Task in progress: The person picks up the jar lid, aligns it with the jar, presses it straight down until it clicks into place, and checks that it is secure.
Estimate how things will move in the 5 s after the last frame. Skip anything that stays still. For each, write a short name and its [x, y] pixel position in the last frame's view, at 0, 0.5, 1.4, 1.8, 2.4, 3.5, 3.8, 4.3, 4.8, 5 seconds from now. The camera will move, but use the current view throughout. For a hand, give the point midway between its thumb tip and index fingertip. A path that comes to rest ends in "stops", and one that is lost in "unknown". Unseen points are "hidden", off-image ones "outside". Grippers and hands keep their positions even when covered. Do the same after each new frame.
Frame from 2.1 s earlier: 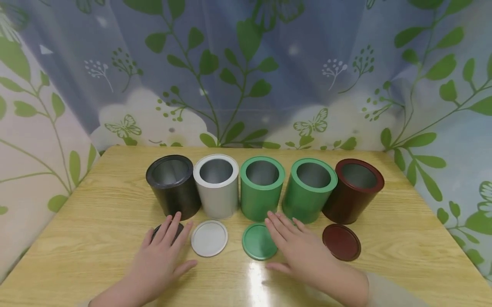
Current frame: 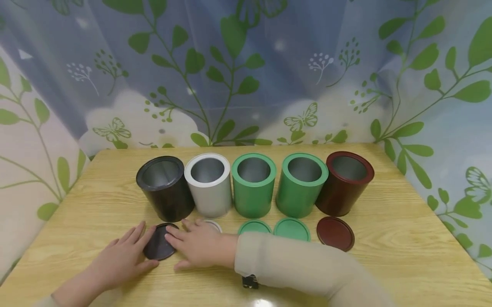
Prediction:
black round lid: [161, 241] [162, 241] [159, 234] [157, 229] [154, 217] [155, 193] [157, 189] [159, 182] [161, 177] [161, 176]
left hand: [163, 240] [165, 244] [162, 240] [161, 237] [154, 226] [157, 201] [162, 196] [164, 190] [165, 185] [164, 184]
right hand: [173, 248] [173, 243] [174, 233] [172, 229] [169, 218] [168, 197] [168, 193] [169, 187] [170, 183] unknown

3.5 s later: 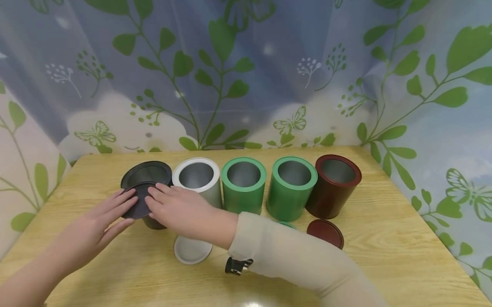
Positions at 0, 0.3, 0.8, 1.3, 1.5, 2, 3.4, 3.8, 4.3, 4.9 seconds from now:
black round lid: [141, 200] [143, 195] [145, 189] [147, 183] [148, 182] [148, 181] [150, 178] stops
left hand: [143, 208] [149, 203] [151, 197] [152, 191] [151, 190] [153, 189] [154, 179] stops
right hand: [155, 204] [154, 199] [156, 194] [157, 188] unknown

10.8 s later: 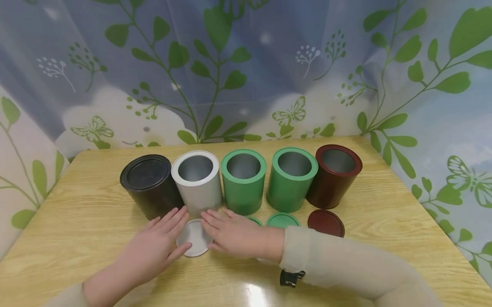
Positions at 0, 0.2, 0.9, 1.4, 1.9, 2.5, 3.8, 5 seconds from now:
white round lid: [194, 238] [194, 238] [195, 238] [196, 236] [196, 225] [194, 205] [195, 180] [196, 173]
left hand: [194, 227] [196, 230] [200, 241] [199, 241] [198, 232] [198, 213] [198, 187] [197, 180]
right hand: [207, 230] [208, 233] [208, 238] [211, 238] [212, 230] [210, 210] [210, 183] [204, 180]

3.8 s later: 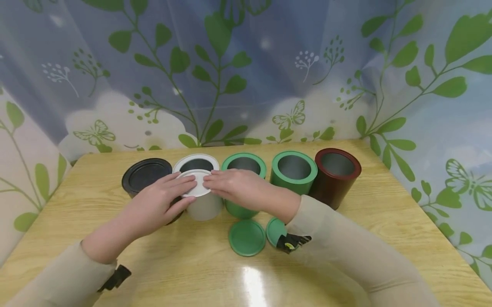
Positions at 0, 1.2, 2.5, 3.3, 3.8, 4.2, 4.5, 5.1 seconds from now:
white round lid: [195, 183] [197, 177] stops
left hand: [199, 190] [198, 184] [200, 172] stops
right hand: [210, 187] [205, 183] [210, 179] [205, 178] [207, 181] [204, 177] stops

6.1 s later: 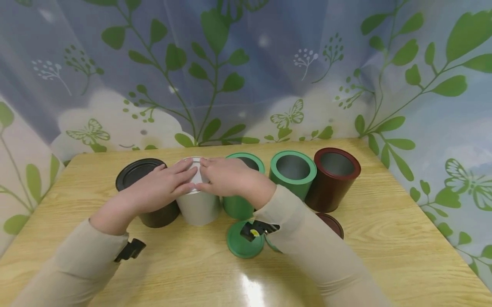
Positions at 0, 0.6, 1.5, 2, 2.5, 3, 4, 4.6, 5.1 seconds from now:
left hand: [198, 176] [198, 176] [199, 177] [201, 182] [206, 194] [214, 209] unknown

